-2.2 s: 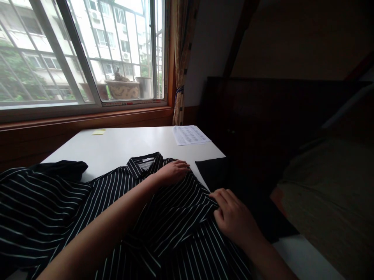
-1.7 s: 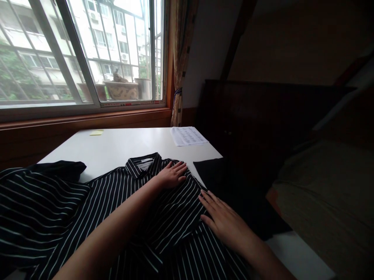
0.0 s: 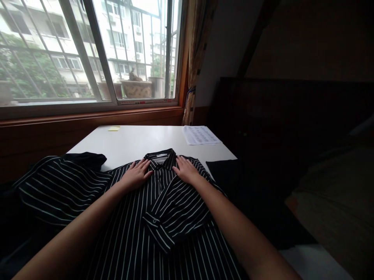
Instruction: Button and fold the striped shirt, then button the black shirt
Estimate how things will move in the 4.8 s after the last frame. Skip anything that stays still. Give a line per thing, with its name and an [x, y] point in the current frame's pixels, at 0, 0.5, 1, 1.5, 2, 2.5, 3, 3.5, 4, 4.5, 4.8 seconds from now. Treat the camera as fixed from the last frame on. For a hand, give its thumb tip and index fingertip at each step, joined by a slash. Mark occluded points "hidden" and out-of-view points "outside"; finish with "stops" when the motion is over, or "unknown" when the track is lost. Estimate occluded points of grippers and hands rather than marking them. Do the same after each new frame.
left hand: [152, 171]/[152, 161] [151, 169]/[153, 158] [182, 249]/[198, 233] [176, 257]/[193, 236] [152, 191]/[152, 178] [146, 171]/[145, 161] [140, 166]/[138, 157] [135, 162]/[134, 155] [62, 163]/[56, 151] [32, 159]/[24, 158] [65, 147]/[53, 134]
right hand: [173, 166]/[177, 158] [174, 165]/[178, 156] [175, 165]/[177, 158] [179, 161]/[181, 153] [180, 161]/[180, 155] [172, 166]/[172, 158] [175, 162]/[177, 154] [178, 160]/[180, 153] [183, 157]/[182, 153] stops

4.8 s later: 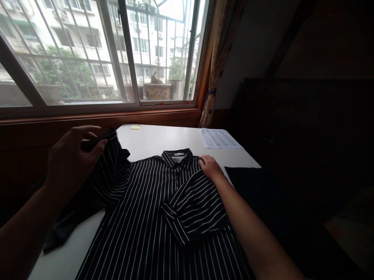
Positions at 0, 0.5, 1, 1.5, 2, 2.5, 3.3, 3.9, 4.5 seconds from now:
left hand: [106, 141]/[98, 129] [188, 215]/[196, 207] [142, 191]/[149, 181] [140, 197]/[147, 184] [140, 200]/[148, 186] [134, 188]/[136, 175] [147, 204]/[152, 187] [163, 184]/[161, 172] [163, 166]/[161, 159]
right hand: [201, 161]/[199, 158] [201, 160]/[199, 158] [201, 160]/[198, 158] [184, 208]/[181, 196] [197, 215]/[188, 203] [197, 217]/[186, 197] [192, 214]/[181, 192] [191, 188]/[191, 176] [189, 165]/[191, 158]

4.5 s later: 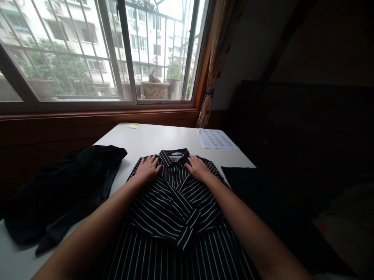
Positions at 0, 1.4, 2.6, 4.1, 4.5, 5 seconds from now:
black shirt with white stripes: [172, 218] [173, 214] [173, 207] stops
left hand: [161, 166]/[158, 158] [161, 161]/[162, 154] [174, 169]/[180, 163] [169, 159]/[167, 151] [168, 159]/[170, 158] [169, 161]/[170, 163]
right hand: [187, 164]/[189, 158] [188, 162]/[188, 157] [187, 159]/[188, 153] [183, 162]/[179, 157] stops

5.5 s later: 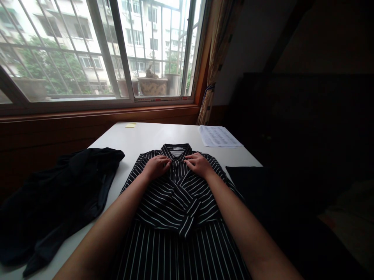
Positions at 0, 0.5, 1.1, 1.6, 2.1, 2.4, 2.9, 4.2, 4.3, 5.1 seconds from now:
left hand: [171, 164]/[174, 164] [174, 171]/[180, 168] [172, 168]/[178, 165] [163, 159]/[163, 156] [166, 159]/[162, 152] [163, 156]/[161, 150] [160, 154]/[161, 149] [165, 150]/[162, 143] [166, 150]/[164, 143] [163, 144]/[163, 142]
right hand: [186, 162]/[183, 162] [186, 162]/[183, 162] [187, 162]/[184, 161] [194, 158]/[191, 158] [193, 159]/[190, 156] [193, 158]/[190, 156] [180, 160]/[181, 159] [169, 162]/[169, 165] stops

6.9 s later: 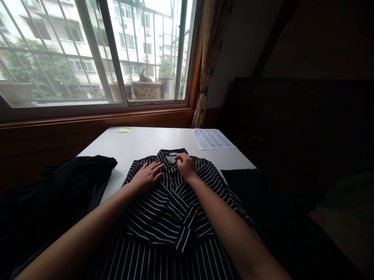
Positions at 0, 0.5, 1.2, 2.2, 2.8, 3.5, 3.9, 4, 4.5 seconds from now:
black shirt with white stripes: [174, 219] [174, 219] [171, 207] [170, 205] [170, 205] [170, 206] [171, 208] [171, 209] [171, 214]
left hand: [162, 174]/[165, 164] [149, 169]/[151, 166] [148, 160]/[149, 155] [165, 168]/[170, 166] [167, 168]/[171, 163] [166, 168]/[170, 162] [143, 193]/[149, 187] [133, 207]/[140, 201] [96, 261]/[106, 234]
right hand: [181, 159]/[175, 159] [196, 171]/[195, 167] [191, 162]/[190, 158] [190, 161]/[190, 157] [190, 162]/[190, 156] [193, 162]/[192, 154] [224, 188]/[218, 180] [228, 200]/[222, 189] [239, 233]/[239, 210]

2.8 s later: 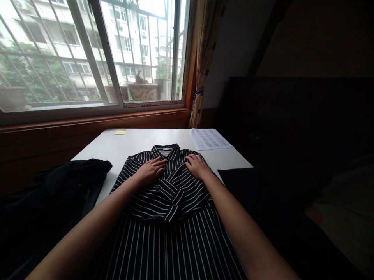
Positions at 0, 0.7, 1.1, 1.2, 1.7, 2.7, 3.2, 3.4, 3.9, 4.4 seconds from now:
black shirt with white stripes: [166, 207] [166, 208] [166, 210] [166, 212] [166, 217] [165, 221] [166, 222] [166, 221] [166, 221] [164, 209]
left hand: [163, 169]/[167, 164] [162, 170]/[166, 163] [138, 196]/[144, 190] [127, 211]/[134, 205] [88, 269]/[99, 240] unknown
right hand: [186, 163]/[186, 157] [189, 162]/[188, 155] [220, 188]/[214, 180] [224, 200]/[219, 189] [235, 233]/[235, 210] outside/[228, 237] [264, 269]/[254, 264] [259, 271]/[247, 262] [213, 207]/[208, 195] [198, 182]/[198, 172]

